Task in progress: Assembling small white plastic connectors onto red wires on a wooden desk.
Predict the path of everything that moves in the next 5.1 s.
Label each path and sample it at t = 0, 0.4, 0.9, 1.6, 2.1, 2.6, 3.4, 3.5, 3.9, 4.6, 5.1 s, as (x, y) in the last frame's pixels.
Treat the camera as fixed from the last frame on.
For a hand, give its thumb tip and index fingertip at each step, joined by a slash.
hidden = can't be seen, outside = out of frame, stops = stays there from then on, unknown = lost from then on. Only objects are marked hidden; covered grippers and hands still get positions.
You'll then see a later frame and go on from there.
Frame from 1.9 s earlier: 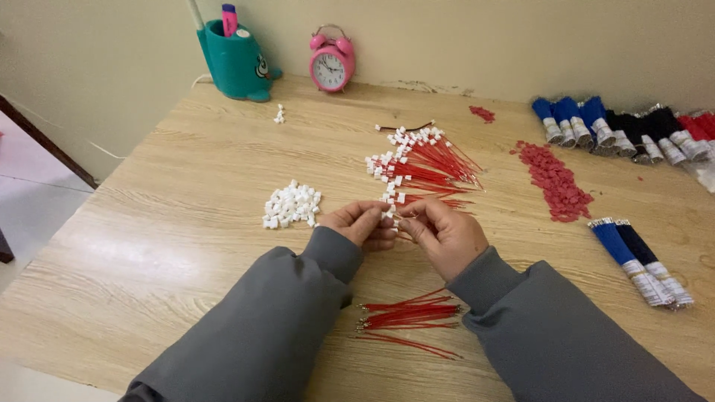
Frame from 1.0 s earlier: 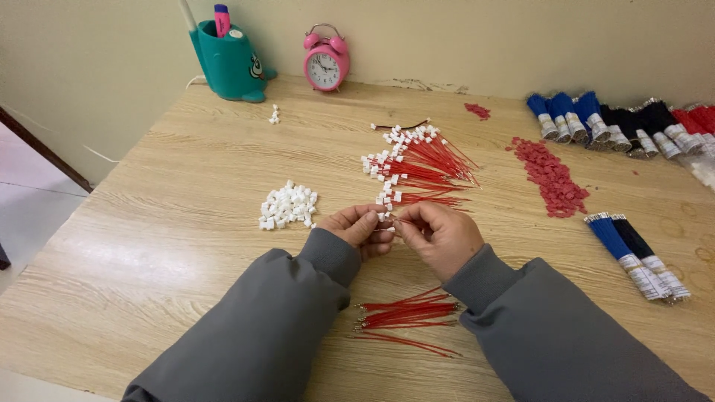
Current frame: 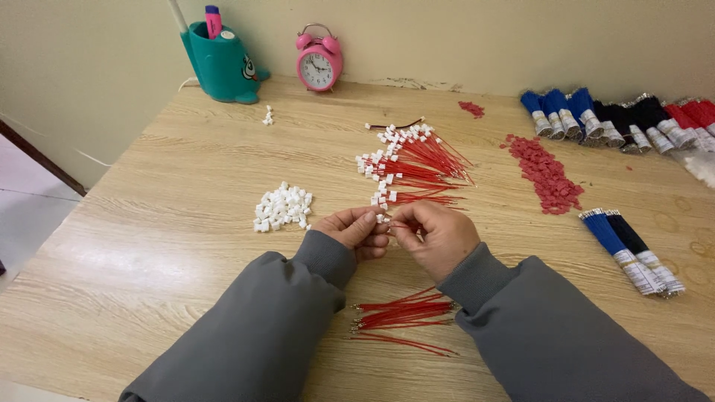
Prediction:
small white connector: (380, 219) (384, 224) (371, 232) (371, 232) hidden hidden hidden hidden hidden hidden hidden
red wire: hidden hidden (394, 205) (393, 213) (388, 219) (385, 221) (388, 224) (388, 224) (391, 227) (401, 229) (408, 245)
left hand: (373, 213)/(381, 213) (377, 218)/(384, 216) (287, 212)/(288, 198) (322, 237)/(319, 230) (367, 218)/(371, 213) (365, 221)/(369, 211) (371, 227)/(372, 216) (372, 228)/(372, 217) (375, 232)/(375, 221) (378, 229)/(377, 218) (374, 232)/(376, 209)
right hand: (397, 226)/(394, 222) (394, 228)/(395, 227) (407, 208)/(396, 206) (397, 217)/(394, 214) (393, 221)/(390, 216) (388, 225)/(387, 225) (390, 228)/(393, 232) (391, 229)/(395, 234) (389, 229)/(399, 238) (392, 232)/(392, 214) (391, 344)/(396, 300)

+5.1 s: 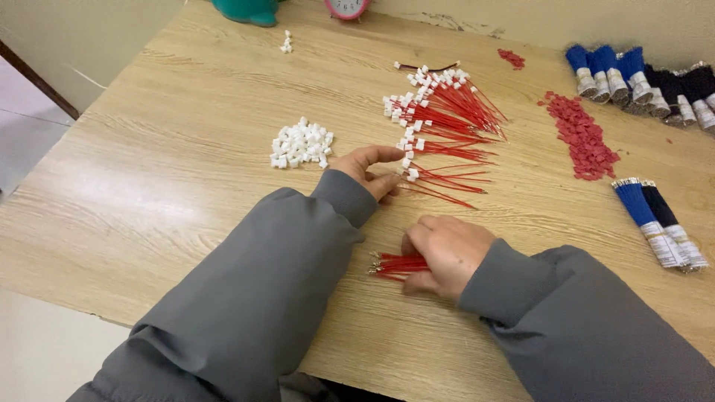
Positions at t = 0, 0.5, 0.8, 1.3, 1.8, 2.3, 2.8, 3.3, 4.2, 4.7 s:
bunch of red wires: (411, 264) (407, 233) (416, 200) (430, 181) (445, 162) (423, 173) (434, 143) (459, 157) stops
thin bunch of red wires: hidden (417, 266) (417, 266) (417, 266) (437, 265) (417, 266) stops
left hand: (395, 179)/(399, 155) (391, 174)/(395, 155) (396, 156)/(398, 148) (414, 167)/(427, 143) (426, 266)/(422, 217) (392, 221)/(399, 217) (330, 170)/(326, 166) (425, 164)/(423, 151) (420, 163)/(419, 166) (423, 164)/(419, 163)
right hand: (404, 291)/(413, 249) (415, 243)/(421, 234) (423, 208)/(416, 198) (406, 206)/(404, 202) (439, 168)/(437, 182) (422, 181)/(418, 182) (433, 151)/(429, 156) (447, 163)/(446, 161) (434, 160)/(434, 158) (444, 158)/(437, 161)

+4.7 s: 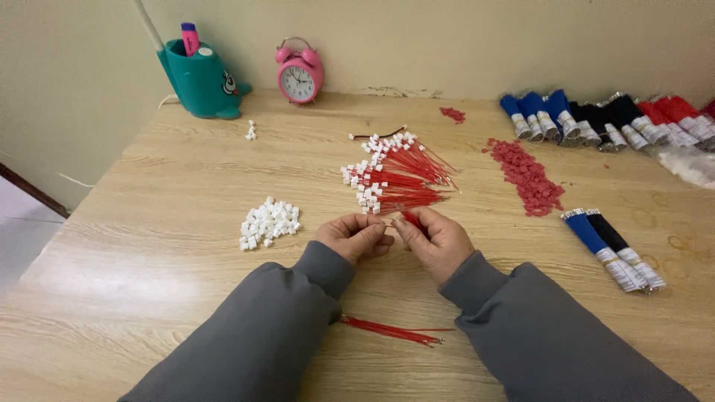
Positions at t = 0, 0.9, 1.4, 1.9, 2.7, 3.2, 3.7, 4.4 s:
bunch of red wires: (411, 219) (413, 229) (411, 230) (408, 231) (405, 233) (402, 235) (448, 194) (406, 223)
small white connector: hidden (376, 232) (376, 234) (378, 236) (377, 231) (369, 227) (361, 223) (362, 233)
left hand: (384, 227)/(382, 225) (371, 227)/(380, 219) (369, 227)/(380, 223) (374, 229)/(382, 225) (377, 232)/(380, 222) (381, 235)/(383, 226) (369, 230)/(368, 208) (302, 228)/(300, 223)
right hand: (399, 221)/(394, 225) (396, 234)/(400, 232) (396, 236)/(402, 234) (394, 237)/(402, 236) (393, 237)/(398, 236) (391, 239)/(394, 238) (436, 194)/(427, 195) (400, 227)/(398, 230)

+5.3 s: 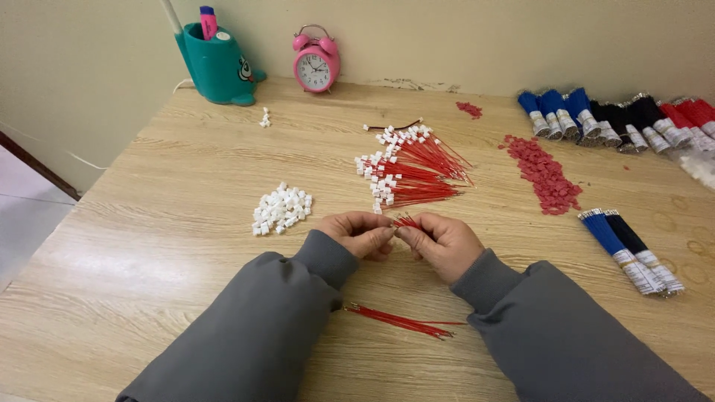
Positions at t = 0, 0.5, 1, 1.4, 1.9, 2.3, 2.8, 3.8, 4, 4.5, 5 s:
bunch of red wires: (408, 223) (407, 224) (405, 225) (421, 219) (418, 224) (417, 225) (416, 231) (428, 203) (429, 203) (411, 212) (416, 214)
left hand: (390, 234)/(391, 225) (391, 230)/(389, 229) (391, 228)/(388, 229) (382, 227)/(387, 218) (390, 237)/(386, 219) (393, 237)/(388, 222) (394, 240)/(391, 224) (327, 216)/(314, 190) (325, 218)/(329, 197) (339, 228)/(336, 221) (352, 227)/(347, 221)
right hand: (401, 227)/(403, 241) (400, 229)/(402, 243) (399, 230)/(400, 240) (405, 224)/(406, 223) (401, 230)/(404, 234) (402, 231)/(405, 236) (401, 238)/(406, 235) (427, 206)/(421, 209) (426, 206)/(420, 211) (411, 216)/(409, 216) (412, 218)/(407, 212)

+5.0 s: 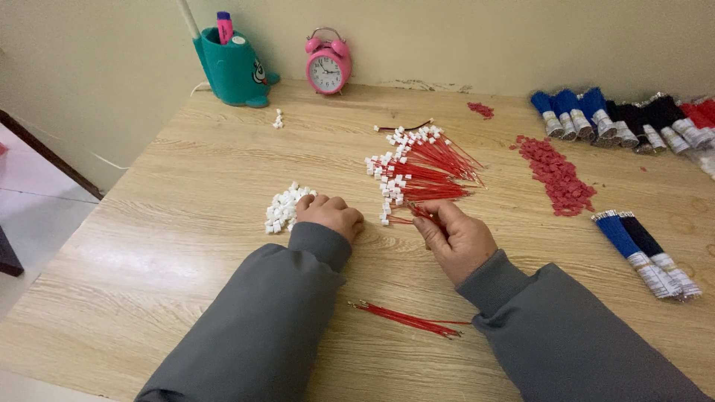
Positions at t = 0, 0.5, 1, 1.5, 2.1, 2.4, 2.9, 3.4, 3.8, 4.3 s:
left hand: (361, 225)/(356, 219) (393, 225)/(392, 225) (395, 223)/(394, 222) (396, 222)/(395, 221) (396, 221)/(394, 217) (396, 219)/(398, 216) (389, 223)/(392, 207) (389, 222)/(396, 210) (386, 216)/(399, 212) (388, 219)/(399, 215)
right hand: (420, 217)/(414, 211) (411, 225)/(410, 228) (409, 227)/(408, 230) (409, 226)/(409, 232) (412, 219)/(408, 226) (406, 228)/(409, 223) (413, 225)/(413, 222) (413, 224)/(415, 221) (414, 224)/(415, 221) (413, 228)/(415, 226)

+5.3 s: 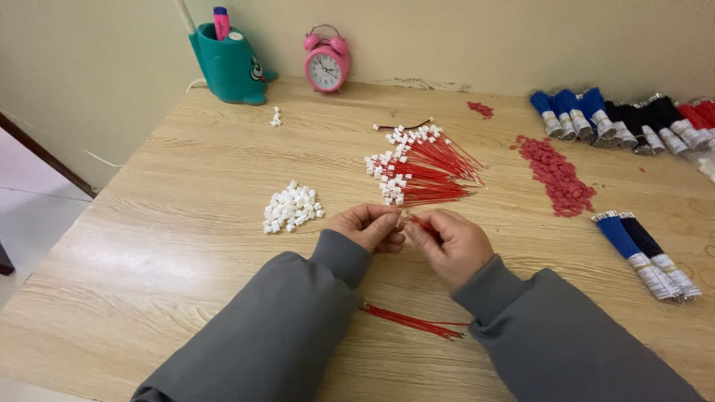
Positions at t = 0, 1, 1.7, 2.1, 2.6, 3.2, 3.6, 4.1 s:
left hand: (396, 216)/(398, 213) (330, 214)/(327, 208) (322, 217)/(322, 213) (307, 220)/(312, 206) (334, 220)/(335, 207) (341, 223)/(339, 219) (380, 220)/(383, 206) (399, 228)/(400, 224)

